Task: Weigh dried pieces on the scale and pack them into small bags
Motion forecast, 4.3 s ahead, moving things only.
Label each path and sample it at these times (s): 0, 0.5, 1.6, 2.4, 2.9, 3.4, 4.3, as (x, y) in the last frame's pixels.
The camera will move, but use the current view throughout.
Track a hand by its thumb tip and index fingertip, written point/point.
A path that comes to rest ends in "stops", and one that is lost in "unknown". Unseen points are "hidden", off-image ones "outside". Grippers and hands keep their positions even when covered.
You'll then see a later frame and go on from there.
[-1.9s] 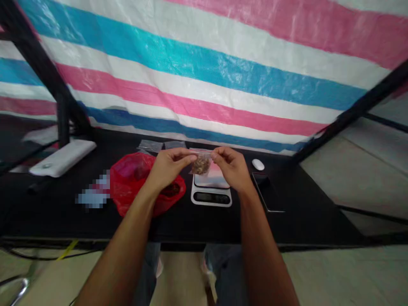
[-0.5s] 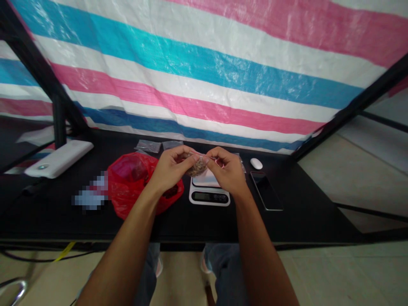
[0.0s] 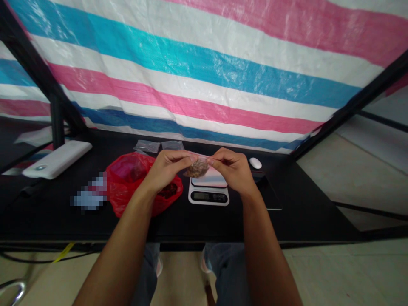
small clear zip bag of dried pieces: (198, 166) (226, 155) (234, 165) stops
red plastic bag of dried pieces: (138, 183) (138, 183) (147, 190) stops
left hand: (199, 157)/(200, 160) (183, 146)/(188, 149) (168, 180)/(168, 189) (162, 177)/(160, 184) (154, 179)/(161, 176) unknown
right hand: (204, 159)/(207, 165) (235, 159)/(235, 147) (266, 180)/(262, 166) (270, 182)/(266, 167) (252, 163)/(243, 155) (176, 178)/(176, 174) (168, 187)/(163, 191)

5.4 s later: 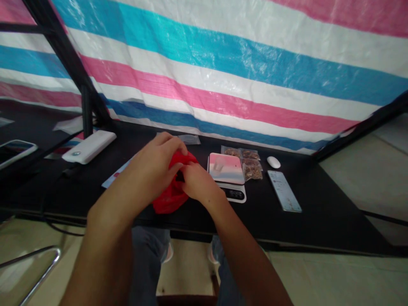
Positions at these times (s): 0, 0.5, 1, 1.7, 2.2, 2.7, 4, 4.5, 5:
left hand: (176, 165)/(183, 157) (171, 194)/(180, 168) (177, 179)/(181, 176) (173, 187)/(179, 178) (175, 180)/(179, 177) (173, 181)/(177, 179) (176, 181)/(180, 176) (177, 182)/(181, 178) (174, 186)/(180, 179)
right hand: (180, 180)/(175, 175) (184, 178)/(178, 176) (186, 178)/(181, 178) (178, 181)/(170, 178) (180, 179)/(174, 176) (179, 179)/(175, 178) (225, 161)/(216, 156) (205, 166)/(196, 168) (184, 184)/(180, 183)

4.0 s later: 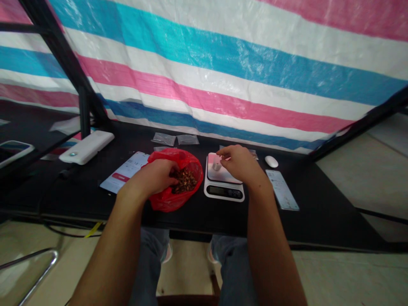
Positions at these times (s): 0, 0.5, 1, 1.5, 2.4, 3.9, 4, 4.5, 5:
left hand: (175, 181)/(179, 175) (175, 181)/(180, 177) (173, 186)/(178, 179) (174, 178)/(180, 178) (174, 179)/(179, 180) (179, 179)/(184, 180) (182, 179)/(186, 178) (200, 167)/(206, 167) (218, 158)/(222, 163)
right hand: (223, 160)/(214, 156) (204, 165)/(195, 168) (182, 184)/(178, 183) (185, 178)/(180, 180) (199, 165)/(191, 165) (219, 154)/(212, 151) (220, 153)/(212, 151) (223, 149)/(217, 145) (231, 149)/(226, 145)

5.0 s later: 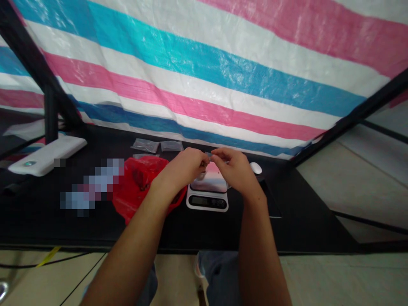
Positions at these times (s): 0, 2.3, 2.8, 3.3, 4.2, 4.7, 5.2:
red plastic bag of dried pieces: (145, 186) (135, 195) (128, 204) (135, 202) (129, 218) (140, 209) (127, 213)
left hand: (201, 166)/(205, 171) (155, 147)/(159, 144) (157, 180)/(150, 176) (140, 164)/(147, 171) (142, 192)/(147, 200) (139, 220)/(159, 183) (141, 190)/(155, 185)
right hand: (214, 157)/(209, 153) (141, 231)/(135, 237) (145, 233)/(145, 224) (131, 254)/(157, 238) (155, 216)/(161, 199) (158, 228)/(163, 188) (151, 198)/(152, 190)

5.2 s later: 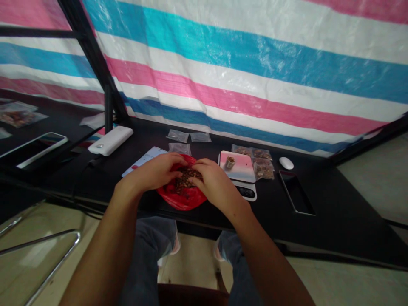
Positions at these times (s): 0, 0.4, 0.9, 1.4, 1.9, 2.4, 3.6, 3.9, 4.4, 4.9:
red plastic bag of dried pieces: (182, 184) (181, 182) (187, 182) (187, 180) (188, 180) (187, 180) (185, 179) (186, 179) stops
pinch of brown dried pieces: hidden hidden (193, 171) (230, 158) stops
left hand: (181, 172)/(190, 169) (182, 182)/(191, 178) (185, 172)/(189, 175) (191, 175)/(193, 177) (192, 175)/(193, 179) (193, 173)/(194, 175) (194, 173)/(195, 174) (197, 171)/(199, 173) (194, 175)/(196, 178) (198, 163)/(200, 166)
right hand: (189, 179)/(188, 173) (192, 178)/(188, 179) (196, 170)/(190, 171) (233, 157)/(229, 157) (232, 157)/(229, 156) (236, 149)/(230, 148) (238, 150)/(236, 154) (237, 153)/(236, 157) (242, 146)/(238, 150) (240, 148)/(237, 149)

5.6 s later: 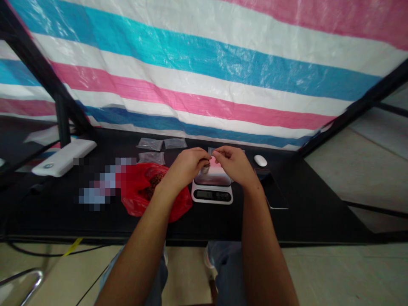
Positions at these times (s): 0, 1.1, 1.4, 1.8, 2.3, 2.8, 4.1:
red plastic bag of dried pieces: (152, 191) (152, 191) (152, 191) (152, 191) (140, 205) (147, 201) (155, 201)
left hand: (206, 160)/(213, 164) (184, 162)/(190, 159) (166, 175)/(171, 171) (169, 176)/(176, 175) (153, 173)/(159, 175) (156, 173)/(162, 176) (169, 161)/(174, 163)
right hand: (213, 153)/(211, 156) (214, 153)/(211, 156) (211, 152)/(208, 155) (208, 152)/(206, 156) (149, 199)/(147, 200) (162, 190)/(160, 194) (212, 160)/(210, 163)

